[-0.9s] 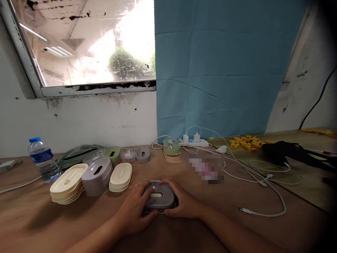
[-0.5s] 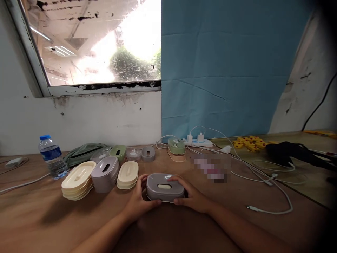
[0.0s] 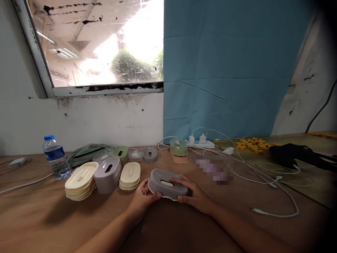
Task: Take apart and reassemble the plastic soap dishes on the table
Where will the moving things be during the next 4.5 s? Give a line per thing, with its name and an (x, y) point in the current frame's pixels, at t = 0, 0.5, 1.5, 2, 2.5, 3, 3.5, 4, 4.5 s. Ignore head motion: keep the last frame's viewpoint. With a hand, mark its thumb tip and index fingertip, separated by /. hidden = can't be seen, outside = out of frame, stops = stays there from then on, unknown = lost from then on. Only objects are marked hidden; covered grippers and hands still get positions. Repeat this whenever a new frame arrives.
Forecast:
gray slotted soap dish cover: (168, 183) (175, 171) (152, 147) (149, 150) stops
cream oval soap dish base: (166, 191) (168, 194) (161, 208) (160, 208) (159, 208) (159, 207) (159, 206) (156, 191) (148, 174)
left hand: (160, 194)/(154, 178) (156, 188)/(150, 177) (155, 190)/(150, 181) (155, 189)/(150, 181) (155, 190)/(149, 182) (155, 189)/(149, 182) (153, 187)/(148, 182) (148, 179)/(143, 177) (130, 182)/(124, 175)
right hand: (177, 198)/(170, 180) (185, 180)/(178, 172) (149, 151)/(155, 150) (148, 160)/(151, 151) (148, 161)/(147, 152) (146, 159)/(145, 150) (147, 157)/(148, 149) (168, 207)/(163, 184) (157, 185)/(151, 181)

